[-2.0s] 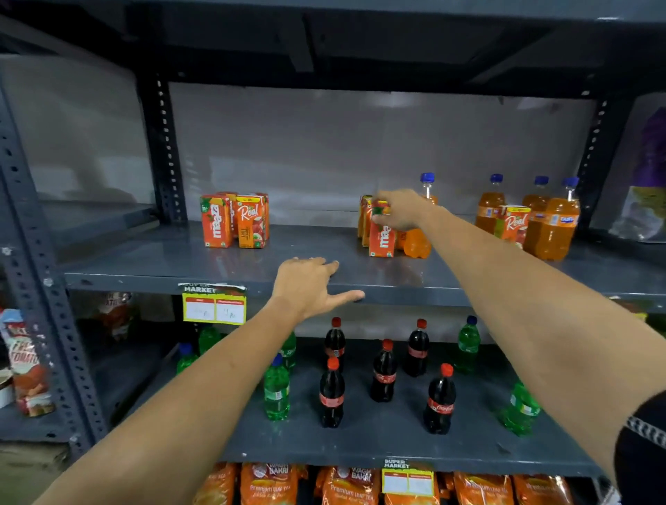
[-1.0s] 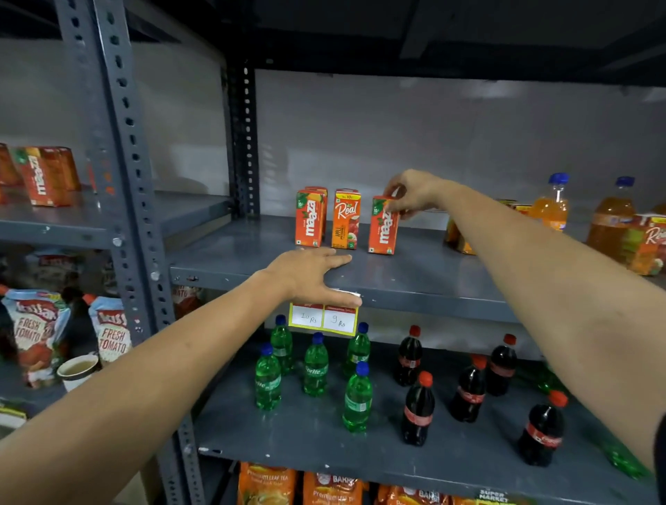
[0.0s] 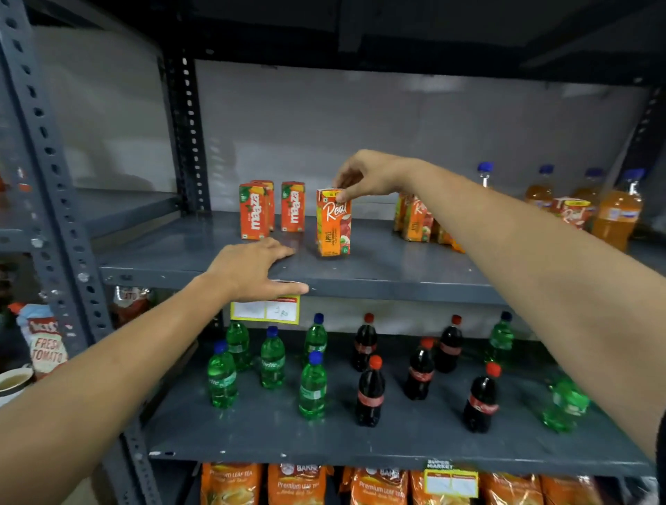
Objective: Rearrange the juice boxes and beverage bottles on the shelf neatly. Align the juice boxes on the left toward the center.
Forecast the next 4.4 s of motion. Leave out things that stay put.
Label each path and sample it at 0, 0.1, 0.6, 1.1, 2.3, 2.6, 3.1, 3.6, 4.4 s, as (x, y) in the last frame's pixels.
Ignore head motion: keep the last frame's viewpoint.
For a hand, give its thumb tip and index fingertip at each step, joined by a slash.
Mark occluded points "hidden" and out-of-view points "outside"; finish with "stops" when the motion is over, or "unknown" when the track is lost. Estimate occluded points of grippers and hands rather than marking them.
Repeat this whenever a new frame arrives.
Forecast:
orange Real juice box: (334, 223) (361, 228) (425, 222) stops
orange Real juice box: (570, 212) (570, 212) (570, 212) (570, 212) (572, 227) (586, 234) (484, 226) (476, 225) (475, 224)
orange Fanta bottle with blue cap: (464, 227) (464, 227) (464, 227) (482, 211) (534, 218) stops
left hand: (313, 287)/(297, 249) (335, 289)/(310, 249) (410, 295)/(377, 250) (481, 298)/(444, 257) (585, 298)/(530, 257) (551, 299)/(494, 257) (498, 293)/(442, 253) (473, 294)/(426, 256) (312, 284)/(295, 251)
right hand: (344, 201)/(343, 193) (371, 206)/(368, 200) (433, 203)/(431, 195) (493, 178)/(484, 175) (570, 213)/(561, 192) (587, 215)/(574, 207) (488, 210)/(481, 197) (469, 199)/(470, 185) (320, 211)/(326, 198)

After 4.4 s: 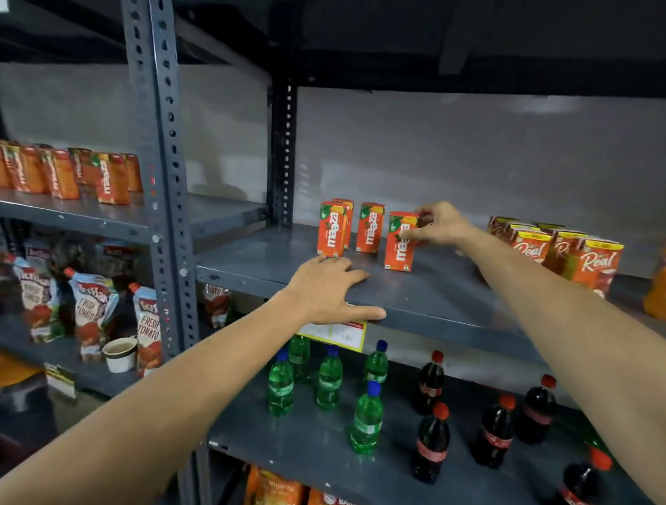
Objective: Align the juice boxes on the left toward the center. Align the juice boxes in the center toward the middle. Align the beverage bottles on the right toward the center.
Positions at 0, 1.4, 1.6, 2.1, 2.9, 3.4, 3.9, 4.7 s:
red Maaza juice box: (400, 242) (368, 235) stops
orange Real juice box: (529, 250) (529, 250) (529, 250) (529, 250) (524, 263) (526, 263) (532, 263) (540, 265)
orange Real juice box: (593, 267) (593, 267) (593, 267) (593, 267) (586, 272) (581, 272) (577, 271) (571, 269)
left hand: (381, 313)/(366, 274) (334, 229)/(328, 211) (333, 229)/(328, 211) (330, 228)/(311, 195) (536, 266)/(503, 225) (545, 273)/(526, 228) (550, 273)/(531, 226) outside
right hand: (398, 235)/(405, 222) (370, 237)/(379, 226) (371, 237)/(380, 226) (386, 238)/(399, 236) (599, 268)/(622, 247) (591, 283)/(612, 238) (588, 283)/(608, 239) outside

